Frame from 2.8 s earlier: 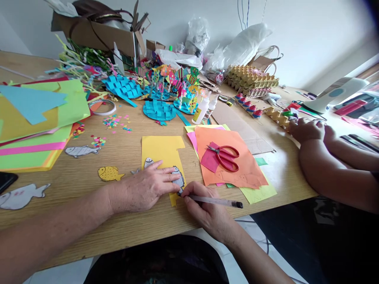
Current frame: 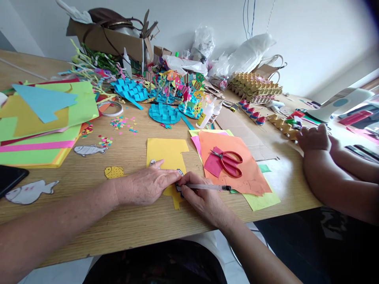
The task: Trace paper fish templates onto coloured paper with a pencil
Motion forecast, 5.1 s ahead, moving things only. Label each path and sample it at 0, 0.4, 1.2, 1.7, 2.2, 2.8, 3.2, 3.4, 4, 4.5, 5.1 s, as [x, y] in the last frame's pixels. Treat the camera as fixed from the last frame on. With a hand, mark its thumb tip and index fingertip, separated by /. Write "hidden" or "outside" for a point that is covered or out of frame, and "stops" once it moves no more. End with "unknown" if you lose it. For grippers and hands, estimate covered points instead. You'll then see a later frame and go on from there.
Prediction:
clear pencil with black end: [205, 187] [232, 180] [203, 183] [205, 184] [211, 169] [205, 174] [204, 175] [204, 175] [203, 174] [201, 173] [200, 172]
left hand: [167, 181]/[180, 183] [164, 181]/[184, 184] [176, 214]/[190, 205] [177, 209]/[186, 191] [174, 207]/[187, 190] [175, 207]/[187, 194] [175, 207]/[188, 192] [175, 208]/[188, 192] [175, 207]/[188, 194] stops
right hand: [183, 187]/[181, 189] [203, 172]/[199, 172] [185, 173]/[181, 173] [186, 172]/[180, 173] [188, 175]/[183, 178] [188, 184]/[182, 185] [186, 184]/[182, 185] [186, 184]/[181, 185] [185, 182]/[181, 183] [184, 180]/[182, 181] [184, 179]/[181, 180]

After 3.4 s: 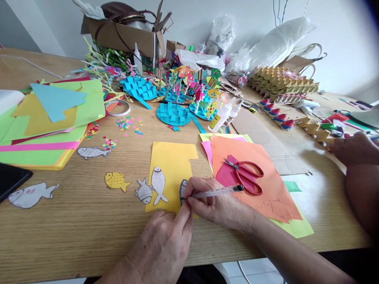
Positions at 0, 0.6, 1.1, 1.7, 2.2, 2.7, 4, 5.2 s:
clear pencil with black end: [214, 192] [213, 192] [211, 189] [210, 188] [210, 187] [209, 186] [209, 183] [240, 242]
left hand: [178, 226]/[194, 209] [178, 226]/[194, 210] [178, 226]/[194, 210] [176, 225]/[192, 212] [174, 225]/[192, 211] [174, 224]/[192, 208] [180, 220]/[194, 211] [180, 211]/[188, 216]
right hand: [193, 201]/[187, 202] [191, 198]/[186, 200] [190, 195]/[187, 198] [190, 194]/[186, 195] [190, 192]/[186, 193] [191, 194]/[186, 195] [190, 190]/[186, 192] [213, 206]/[206, 205]

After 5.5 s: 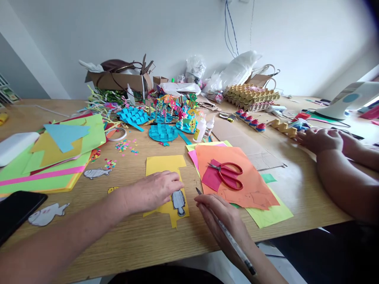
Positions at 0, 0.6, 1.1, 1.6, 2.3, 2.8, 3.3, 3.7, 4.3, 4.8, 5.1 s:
clear pencil with black end: [226, 232] [215, 230] [215, 231] [219, 235] [180, 245] [188, 248] [197, 244] stops
blue-grey paper fish with dark outline: [178, 202] [179, 203] [147, 193] [99, 222] stops
long white paper fish with forked tail: [153, 191] [153, 191] [153, 191] [153, 191] [153, 191] [153, 191] [154, 192] [156, 195] [163, 195] stops
small round grey paper fish: [143, 202] [143, 202] [143, 202] [143, 202] [142, 201] [135, 208] [126, 208] stops
left hand: [170, 196]/[182, 194] [171, 203]/[178, 195] [138, 194]/[146, 190] [90, 213]/[121, 204] [138, 189]/[143, 193] [133, 205]/[140, 208] [150, 197]/[161, 186] [152, 195]/[161, 194] [161, 196]/[170, 196] [161, 195]/[169, 195] [159, 196]/[163, 191]
right hand: [202, 203]/[194, 203] [197, 208]/[190, 208] [198, 208]/[192, 208] [198, 209]/[191, 209] [171, 236]/[165, 232] [179, 235]/[169, 230] [190, 230]/[179, 224] [190, 230]/[180, 222] [188, 227]/[179, 222] stops

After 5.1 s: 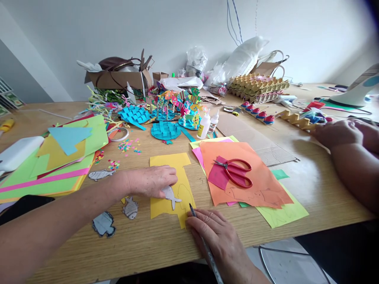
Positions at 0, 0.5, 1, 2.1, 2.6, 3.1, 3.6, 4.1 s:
long white paper fish with forked tail: [169, 193] [160, 198] [167, 197] stops
left hand: [164, 197]/[168, 192] [166, 188]/[163, 191] [166, 195]/[170, 191] [164, 194]/[170, 197] [158, 212]/[172, 212] [160, 209]/[172, 209] [161, 194]/[169, 195] [162, 195]/[167, 194]

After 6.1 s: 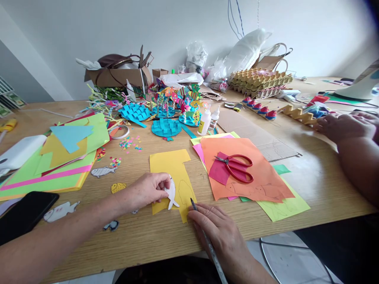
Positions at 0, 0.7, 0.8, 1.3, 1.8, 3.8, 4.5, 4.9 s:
clear pencil with black end: [208, 242] [207, 238] [207, 238] [206, 238] [206, 237] [205, 233] [205, 235] [212, 235]
long white paper fish with forked tail: [171, 192] [171, 192] [171, 190] [170, 190] [168, 194] [92, 227] stops
small round grey paper fish: [135, 211] [135, 211] [135, 211] [135, 211] [135, 211] [135, 211] [123, 207] [147, 193]
left hand: [168, 194]/[167, 192] [166, 194]/[167, 194] [165, 189]/[166, 190] [157, 185]/[171, 181] [168, 183]/[168, 189] [107, 208]/[119, 203] [128, 205]/[131, 203] [152, 188]/[151, 197]

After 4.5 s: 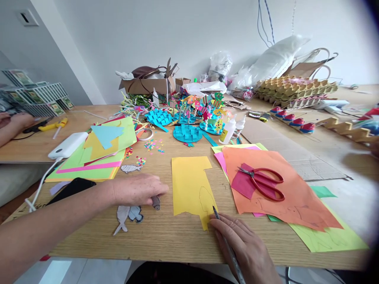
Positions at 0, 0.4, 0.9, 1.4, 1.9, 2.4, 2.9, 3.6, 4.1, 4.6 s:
clear pencil with black end: [229, 247] [237, 249] [231, 217] [226, 213] [226, 218] [223, 218] [222, 218] [224, 219] stops
small round grey paper fish: [156, 202] [177, 193] [186, 190] [193, 196] [192, 196] [193, 200] stops
left hand: [151, 202]/[155, 201] [176, 189]/[174, 198] [187, 188]/[184, 183] [190, 194]/[191, 194] [183, 196]/[192, 190] [188, 200]/[194, 197] [186, 196]/[194, 196] [162, 179]/[178, 182] [99, 198]/[112, 192] [92, 202]/[106, 197]
right hand: [222, 234]/[210, 222] [226, 228]/[215, 221] [211, 196]/[204, 190] [211, 198]/[203, 193] [212, 202]/[203, 196] [213, 202]/[203, 196] [213, 203]/[203, 197] [214, 203]/[203, 197] [213, 200]/[205, 195] [213, 200]/[205, 196]

